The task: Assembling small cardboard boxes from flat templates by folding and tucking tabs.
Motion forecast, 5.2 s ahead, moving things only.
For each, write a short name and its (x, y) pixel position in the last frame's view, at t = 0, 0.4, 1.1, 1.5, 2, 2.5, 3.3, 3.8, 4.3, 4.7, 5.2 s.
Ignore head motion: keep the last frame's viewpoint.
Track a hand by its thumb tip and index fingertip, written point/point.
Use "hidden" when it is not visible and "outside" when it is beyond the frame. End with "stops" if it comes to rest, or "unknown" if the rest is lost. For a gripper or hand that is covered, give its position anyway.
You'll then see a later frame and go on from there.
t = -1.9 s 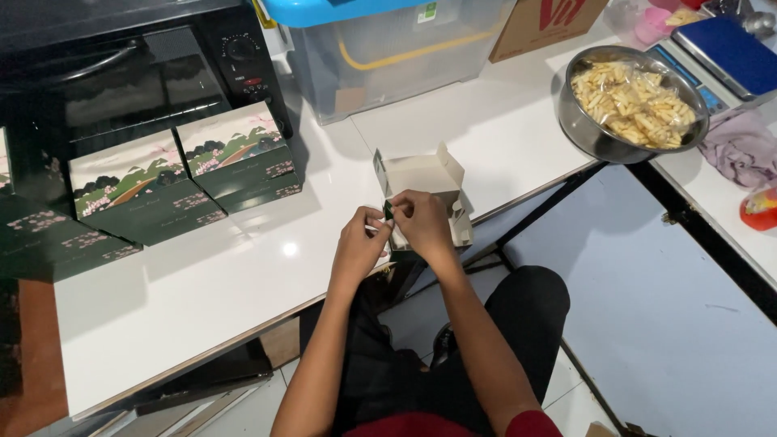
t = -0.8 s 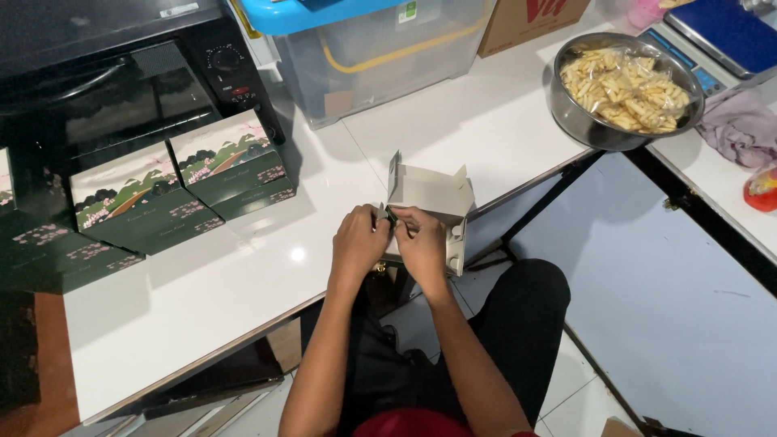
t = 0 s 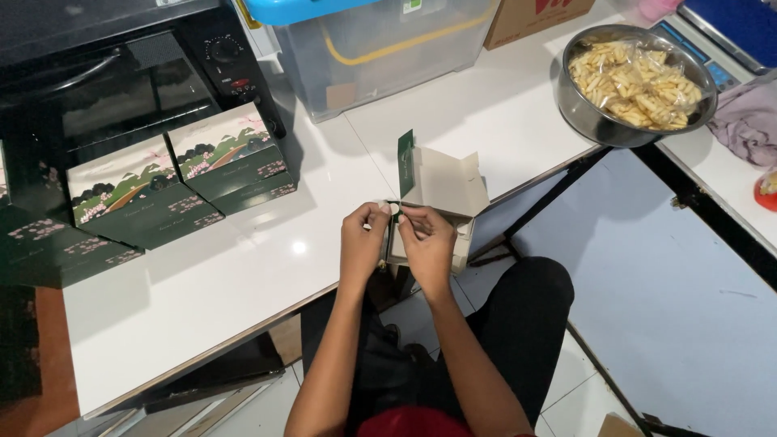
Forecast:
green printed cardboard box: (435, 204) (433, 208) (436, 212) (439, 217) (440, 215) (425, 212) (415, 153) (425, 167) (439, 165) (440, 167) (445, 174)
left hand: (383, 208)/(391, 220) (390, 214)/(391, 224) (402, 222)/(403, 232) (412, 234)/(398, 226) (395, 227)/(391, 195) (395, 218)/(382, 181) (373, 152)/(374, 122) (369, 157)/(375, 145) (399, 153)/(407, 147) (407, 161)/(409, 156) (423, 171)/(409, 129)
right hand: (403, 217)/(401, 208) (407, 219)/(407, 215) (407, 227)/(409, 219) (403, 235)/(403, 225) (390, 235)/(390, 223) (452, 215)/(468, 191) (408, 126)/(419, 106) (388, 140)/(391, 144) (414, 147)/(409, 150) (418, 154)/(413, 157) (422, 164)/(410, 158)

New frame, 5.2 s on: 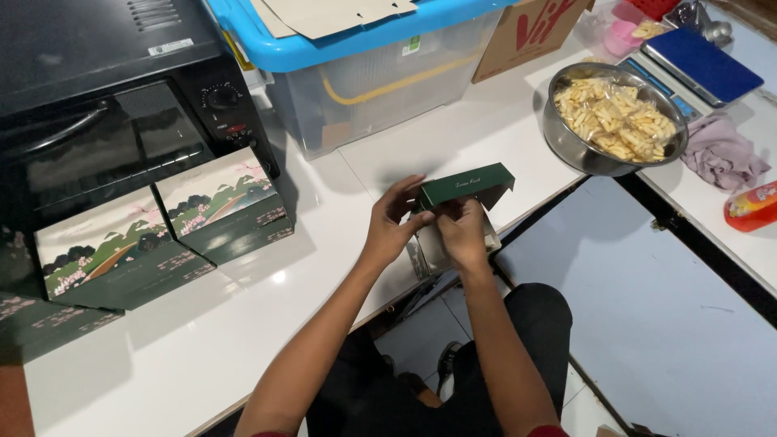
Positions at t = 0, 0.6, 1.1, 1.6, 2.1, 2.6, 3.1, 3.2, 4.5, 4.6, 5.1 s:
green printed cardboard box: (459, 216) (441, 229) (461, 219) (475, 231) (462, 211) (459, 210) (456, 211) (457, 209) (464, 206) (466, 209) (475, 210)
left hand: (437, 214)/(420, 172) (388, 194)/(389, 164) (479, 233)/(459, 208) (487, 163)/(489, 177) (494, 194)/(503, 182) (498, 194)/(498, 182) (498, 191)/(497, 181) (498, 191)/(496, 180) (492, 197)/(496, 189) (493, 199)/(497, 190) (490, 190)/(497, 182)
right hand: (434, 206)/(422, 201) (463, 220)/(509, 181) (502, 221)/(514, 190) (511, 224)/(509, 200) (518, 203)/(517, 192) (512, 202)/(512, 187) (521, 196)/(514, 188) (520, 196)/(514, 188) (506, 206)/(504, 204) (506, 204)/(507, 202) (500, 190)/(518, 168)

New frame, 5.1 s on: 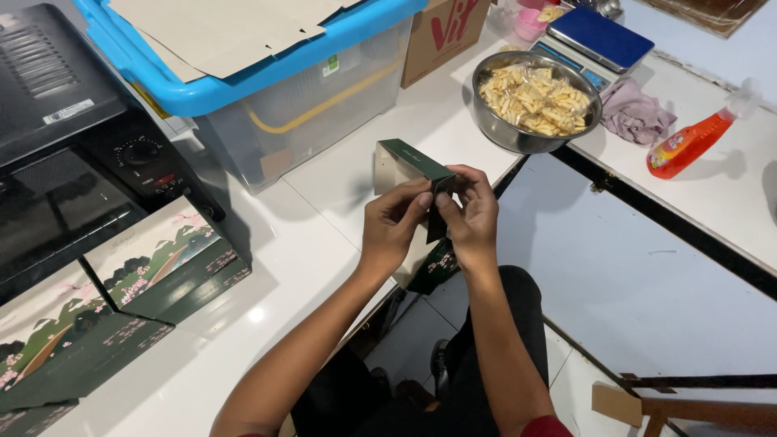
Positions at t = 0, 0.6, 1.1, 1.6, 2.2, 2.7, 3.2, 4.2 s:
green printed cardboard box: (419, 214) (400, 211) (395, 208) (390, 217) (386, 233) (373, 217) (380, 228) (382, 214)
left hand: (427, 193)/(433, 183) (417, 180)/(414, 175) (394, 176)/(396, 153) (344, 216)/(368, 169) (347, 258)/(360, 186) (329, 211)/(337, 219) (326, 216)/(336, 200) (371, 267)/(359, 200)
right hand: (437, 191)/(450, 166) (409, 212)/(425, 165) (434, 197)/(433, 184) (424, 215)/(438, 171) (408, 257)/(425, 203) (409, 209)/(407, 193) (413, 229)/(411, 181) (412, 249)/(406, 212)

